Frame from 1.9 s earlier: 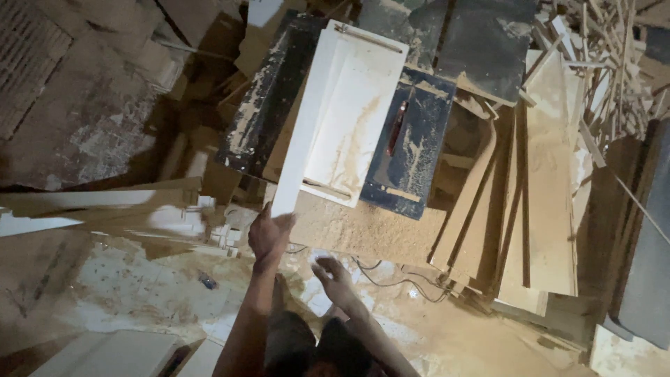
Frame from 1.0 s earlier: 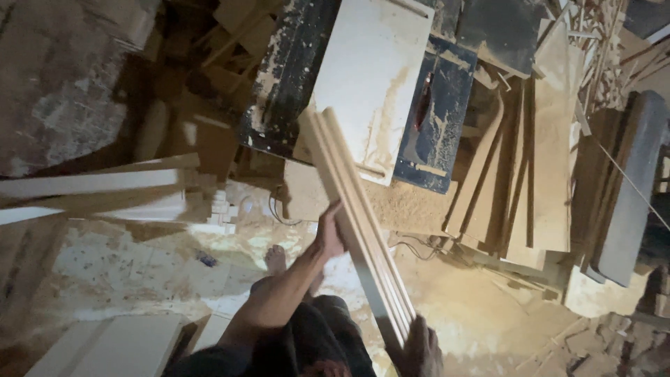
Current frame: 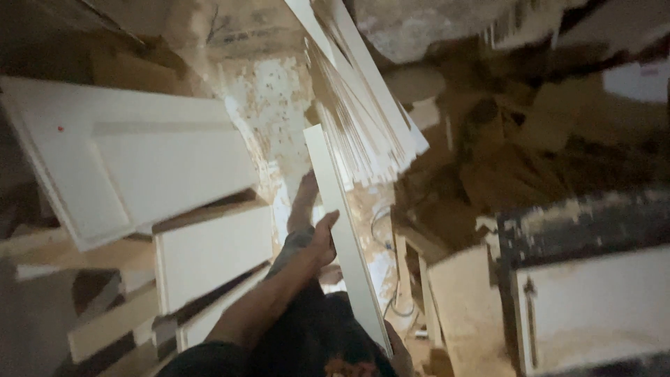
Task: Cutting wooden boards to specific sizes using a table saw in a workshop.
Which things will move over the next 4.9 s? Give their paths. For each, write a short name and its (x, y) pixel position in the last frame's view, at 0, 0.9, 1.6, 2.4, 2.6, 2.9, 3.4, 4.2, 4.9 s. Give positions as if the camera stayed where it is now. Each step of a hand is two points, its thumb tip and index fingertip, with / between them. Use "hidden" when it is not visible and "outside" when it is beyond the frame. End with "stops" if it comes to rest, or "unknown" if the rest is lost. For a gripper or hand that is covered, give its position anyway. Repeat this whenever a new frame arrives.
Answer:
bundle of narrow white wooden strips: (347, 239) (324, 36) hidden hidden hidden hidden hidden hidden hidden
white rectangular board: (173, 170) (173, 170) (173, 170) (187, 160) (200, 160) (229, 151) (299, 207) outside outside
left hand: (339, 209)/(347, 215) (343, 62)/(322, 70) (160, 172)/(122, 177) (164, 179)/(139, 178) (186, 172)/(175, 174) (226, 162)/(219, 161) (287, 228)/(291, 214) outside outside

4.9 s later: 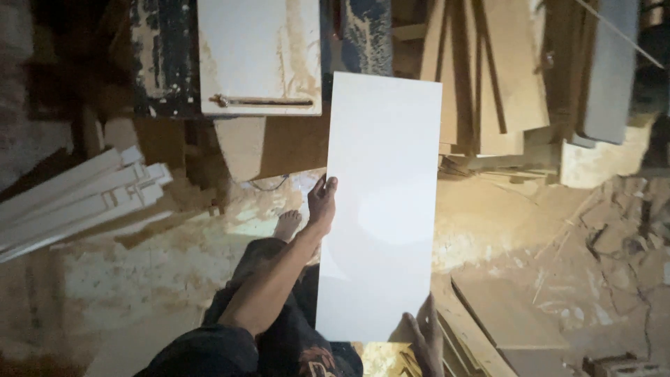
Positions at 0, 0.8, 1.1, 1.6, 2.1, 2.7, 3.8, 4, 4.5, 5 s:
white rectangular board: (380, 207) (372, 148) (374, 133) (369, 105) (373, 83) (370, 58) (368, 30) (365, 25) stops
left hand: (333, 178)/(337, 180) (318, 134)/(323, 140) (324, 179)/(326, 188) (334, 222)/(327, 231) (329, 202)/(328, 207) (327, 177)/(325, 180) (326, 131)/(315, 135) (327, 122)/(317, 127) (329, 131)/(327, 138) (328, 118)/(326, 124)
right hand: (410, 315)/(434, 294) (412, 249)/(430, 228) (412, 235)/(431, 215) (406, 212)/(420, 192) (406, 190)/(416, 173) (404, 164)/(424, 149) (403, 119)/(423, 105) (403, 108)/(421, 97) (403, 97)/(421, 92) (402, 86)/(408, 103)

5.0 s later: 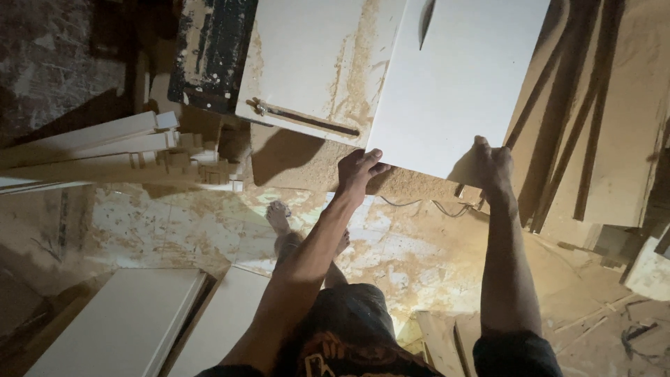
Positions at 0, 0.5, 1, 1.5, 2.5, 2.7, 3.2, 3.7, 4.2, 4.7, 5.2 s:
white rectangular board: (459, 58) (461, 52) (467, 50) (543, 191) (504, 364) (523, 334) (417, 253) (415, 237) (427, 203) (426, 191) (434, 172)
left hand: (380, 151)/(376, 155) (383, 147)/(378, 147) (386, 138)/(380, 136) (405, 302)/(407, 293) (446, 336)/(442, 306) (440, 323)/(437, 289) (387, 249)/(371, 239) (370, 214)/(365, 204) (377, 186)/(373, 180) (358, 277)/(353, 278) (360, 259)/(347, 261)
right hand: (478, 138)/(478, 158) (482, 124)/(485, 143) (507, 118)/(496, 138) (514, 290)/(489, 298) outside outside (417, 363)/(424, 354) (422, 359)/(442, 332) (434, 326)/(454, 305) (437, 304)/(446, 305) (443, 283)/(448, 289)

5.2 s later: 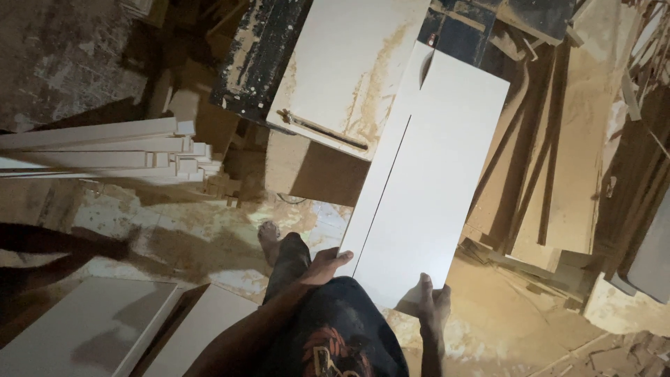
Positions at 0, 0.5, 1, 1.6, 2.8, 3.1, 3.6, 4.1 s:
white rectangular board: (422, 180) (426, 165) (426, 162) (431, 151) (395, 229) (399, 218) (402, 207) (405, 192)
left hand: (353, 254)/(341, 257) (358, 239)/(345, 249) (357, 239)/(350, 241) (360, 224)/(353, 229) (323, 221)/(310, 202) (335, 278)/(335, 267) (340, 263)/(329, 275) (345, 249)/(333, 262)
right hand: (427, 276)/(430, 287) (431, 262)/(433, 277) (430, 261)/(431, 279) (434, 247)/(437, 265) (386, 335)/(409, 313) (389, 323)/(412, 303) (393, 309)/(406, 294) (393, 298)/(407, 285)

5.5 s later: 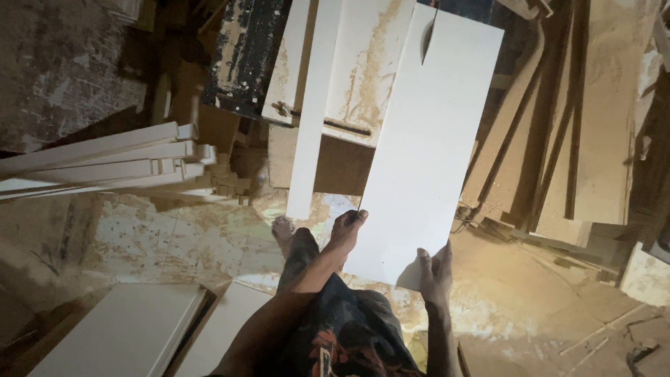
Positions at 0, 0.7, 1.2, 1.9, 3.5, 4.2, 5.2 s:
white rectangular board: (423, 145) (425, 139) (429, 130) (434, 112) (443, 82) (447, 66) (471, 81)
left hand: (365, 211)/(358, 227) (367, 207)/(365, 218) (370, 197)/(366, 209) (374, 180)/(372, 187) (319, 262)/(296, 248) (362, 226)/(352, 225) (381, 185)/(377, 176)
right hand: (423, 252)/(445, 235) (426, 239)/(450, 230) (427, 225)/(449, 218) (432, 207)/(451, 203) (443, 178)/(446, 197) (448, 158)/(457, 175) (476, 179)/(462, 182)

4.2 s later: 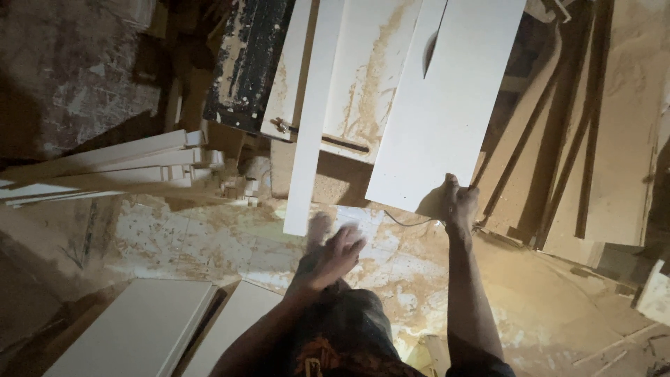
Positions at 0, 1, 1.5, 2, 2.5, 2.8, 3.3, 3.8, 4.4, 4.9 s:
white rectangular board: (450, 79) (477, 92) (529, 367) outside (404, 260) (409, 237) (415, 209) (419, 190) (428, 170) (433, 147)
left hand: (361, 241)/(351, 239) (381, 199)/(378, 189) (506, 336)/(528, 361) outside/(432, 353) (374, 247)/(369, 250) (370, 218)/(363, 233) (377, 197)/(367, 208) (383, 176)/(380, 180) (377, 238)/(377, 233) (390, 215)/(377, 206)
right hand: (450, 174)/(460, 190) (481, 195)/(467, 195) unknown

